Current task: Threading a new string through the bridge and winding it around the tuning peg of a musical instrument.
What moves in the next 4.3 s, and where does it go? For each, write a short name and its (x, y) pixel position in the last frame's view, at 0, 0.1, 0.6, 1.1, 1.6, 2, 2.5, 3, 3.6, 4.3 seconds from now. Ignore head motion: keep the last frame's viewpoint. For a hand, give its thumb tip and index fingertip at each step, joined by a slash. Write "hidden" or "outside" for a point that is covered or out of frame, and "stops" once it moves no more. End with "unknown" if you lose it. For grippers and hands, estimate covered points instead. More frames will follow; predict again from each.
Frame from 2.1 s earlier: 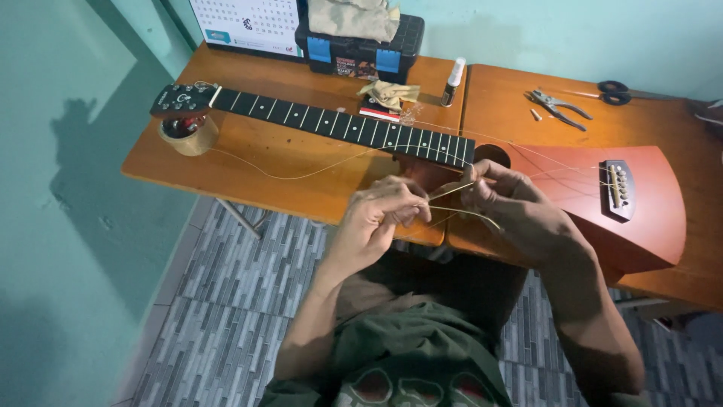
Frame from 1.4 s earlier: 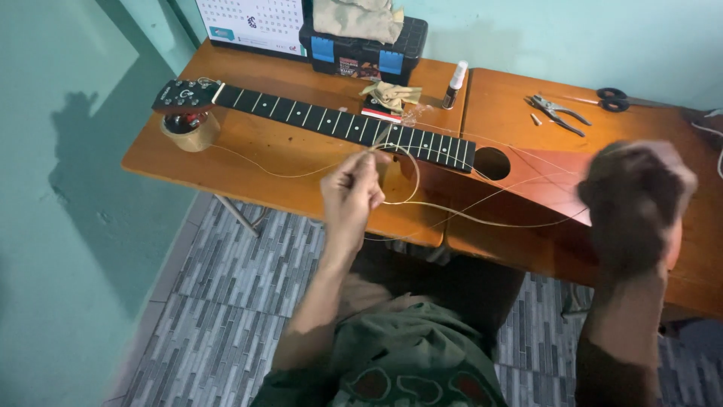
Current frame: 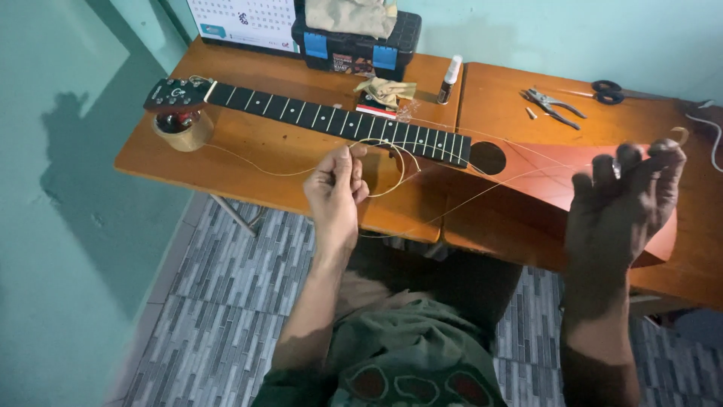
coiled brass guitar string: (380, 168) (380, 171) (451, 202) (444, 181) (436, 201) (428, 187) (421, 177) (456, 212) (433, 200) (435, 193)
left hand: (348, 153)/(363, 164) (354, 150)/(367, 157) (434, 174)/(448, 171) (419, 174)/(426, 154) (416, 180)/(422, 173) (403, 182)/(412, 178) (399, 172)/(410, 169) (432, 187)/(444, 185) (413, 183)/(426, 182) (423, 175)/(434, 175)
right hand: (636, 148)/(651, 151) (619, 151)/(616, 161) (450, 191)/(457, 163) (477, 177)/(464, 161) (507, 151)/(484, 142) (572, 157)/(588, 136) (615, 168)/(621, 177) (459, 205)/(460, 179) (563, 153)/(568, 144) (507, 209)/(500, 209)

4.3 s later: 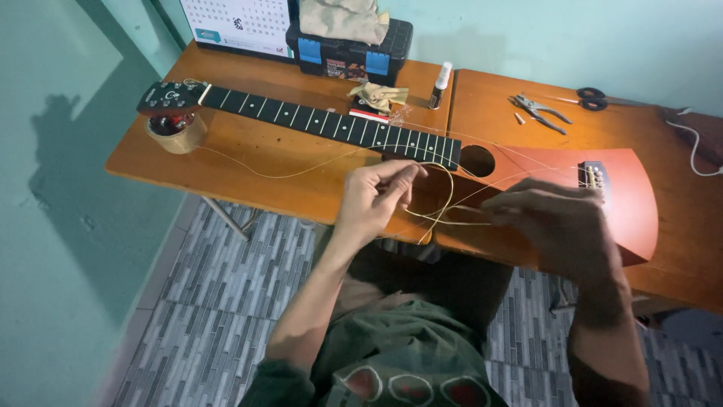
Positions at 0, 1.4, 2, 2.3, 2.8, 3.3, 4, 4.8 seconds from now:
coiled brass guitar string: (427, 192) (427, 188) (439, 199) (435, 191) (402, 154) (437, 191) (434, 179) (439, 189)
left hand: (416, 175)/(426, 175) (404, 173)/(413, 175) (426, 192)/(429, 171) (426, 192)/(430, 190) (383, 172)/(392, 171) (405, 174)/(419, 191) (437, 195)/(434, 187) (423, 188)/(427, 167)
right hand: (496, 207)/(489, 208) (497, 183)/(501, 181) (462, 204)/(453, 202) (457, 194)/(452, 185) (546, 152)/(550, 140) (481, 196)/(473, 185) (464, 182)/(463, 169) (509, 175)/(518, 170)

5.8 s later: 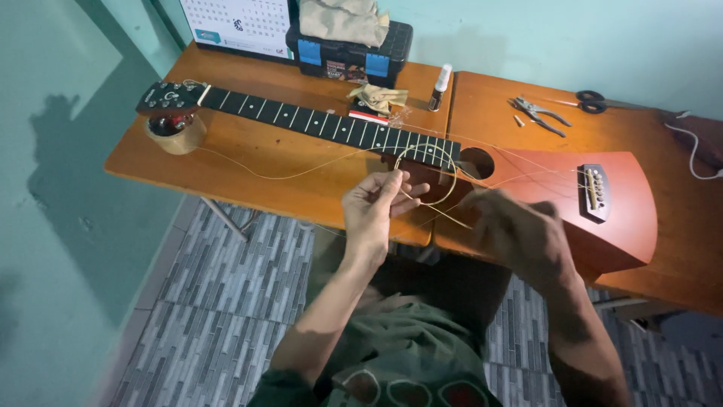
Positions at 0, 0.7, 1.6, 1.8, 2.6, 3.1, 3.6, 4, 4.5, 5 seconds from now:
coiled brass guitar string: (425, 175) (454, 200) (434, 178) (433, 178) (437, 195) (452, 204) (430, 178) (439, 187) (447, 196) (453, 209)
left hand: (401, 173)/(408, 176) (435, 199)/(441, 205) (396, 176)/(414, 197) (385, 175)/(408, 184) (418, 192)/(424, 184) (437, 207)/(440, 182) (410, 181)/(417, 182) (416, 183)/(417, 177) (433, 197)/(440, 186) (427, 202)/(446, 194)
right hand: (476, 203)/(464, 214) (466, 192)/(462, 174) (507, 164)/(499, 152) (537, 170)/(531, 159) (496, 195)/(493, 191) (470, 205)/(459, 199) (517, 159)/(528, 145) (482, 178)/(463, 180) (462, 186)/(469, 170) (469, 193)/(455, 198)

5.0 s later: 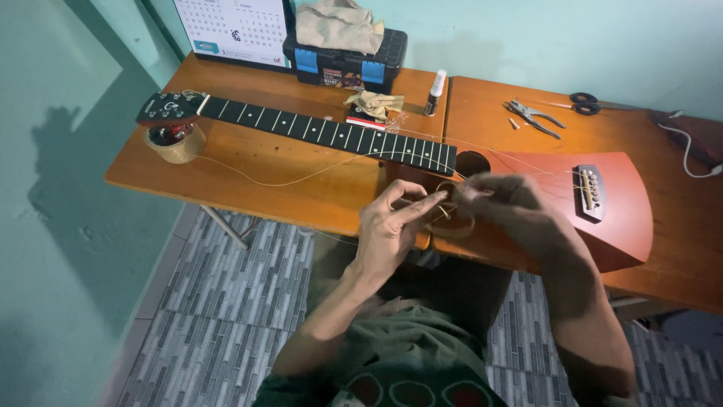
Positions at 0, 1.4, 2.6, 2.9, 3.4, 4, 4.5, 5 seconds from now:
coiled brass guitar string: (450, 211) (439, 212) (438, 214) (441, 207) (445, 219) (438, 235) (449, 228) (449, 218)
left hand: (423, 204)/(442, 196) (423, 204)/(429, 192) (438, 213)/(436, 193) (427, 216)/(434, 194) (433, 208)/(439, 205) (427, 217)/(433, 209) (427, 224)/(445, 218) (428, 211)/(435, 211)
right hand: (465, 195)/(451, 200) (457, 193)/(452, 189) (427, 201)/(423, 197) (463, 199)/(459, 186) (449, 200)/(439, 199) (450, 205)/(443, 206) (454, 204)/(448, 202) (467, 193)/(459, 191)

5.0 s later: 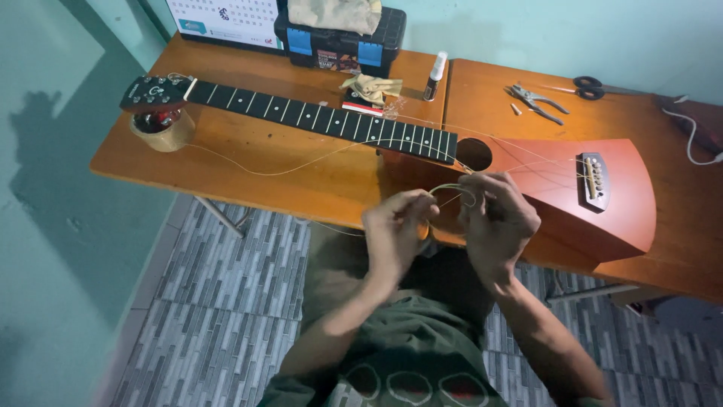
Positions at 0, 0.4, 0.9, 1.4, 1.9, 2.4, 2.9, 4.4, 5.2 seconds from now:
coiled brass guitar string: (450, 209) (460, 202) (451, 195) (451, 208) (449, 209) (447, 229) (445, 234) (452, 271) (439, 255)
left hand: (428, 202)/(436, 202) (444, 221)/(449, 216) (429, 205)/(438, 214) (429, 215)/(437, 219) (441, 211)/(452, 212) (441, 219)/(443, 205) (436, 220)/(443, 209) (437, 225)/(452, 219) (443, 233)/(456, 223)
right hand: (469, 183)/(461, 181) (486, 173)/(479, 171) (484, 168)/(475, 166) (440, 193)/(438, 203) (458, 191)/(448, 195) (456, 191)/(446, 198) (455, 198)/(448, 205) (454, 213)/(451, 211) (453, 224)/(446, 217)

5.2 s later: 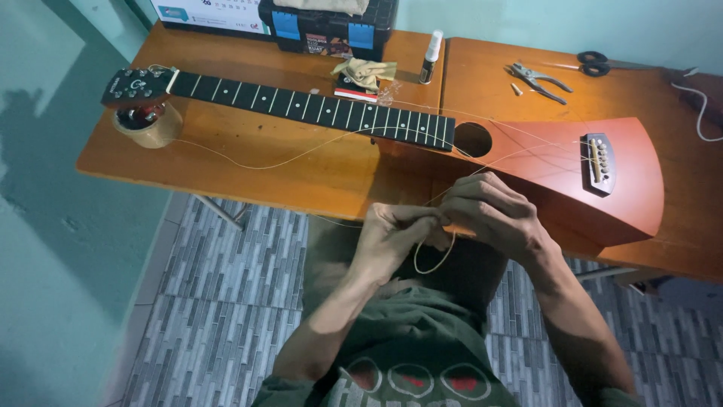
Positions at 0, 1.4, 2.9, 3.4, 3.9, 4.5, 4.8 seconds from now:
coiled brass guitar string: (435, 248) (444, 259) (430, 258) (406, 235) (421, 240) (426, 233) (424, 234)
left hand: (439, 225)/(452, 213) (436, 224)/(454, 222) (432, 228)/(444, 238) (415, 217)/(423, 227) (418, 217)/(427, 223) (422, 224)/(434, 230) (423, 223)/(431, 226)
right hand: (448, 216)/(441, 208) (450, 222)/(443, 213) (446, 231)/(437, 218) (429, 223)/(412, 204) (428, 215)/(417, 210) (429, 221)/(429, 212) (434, 217)/(433, 209)

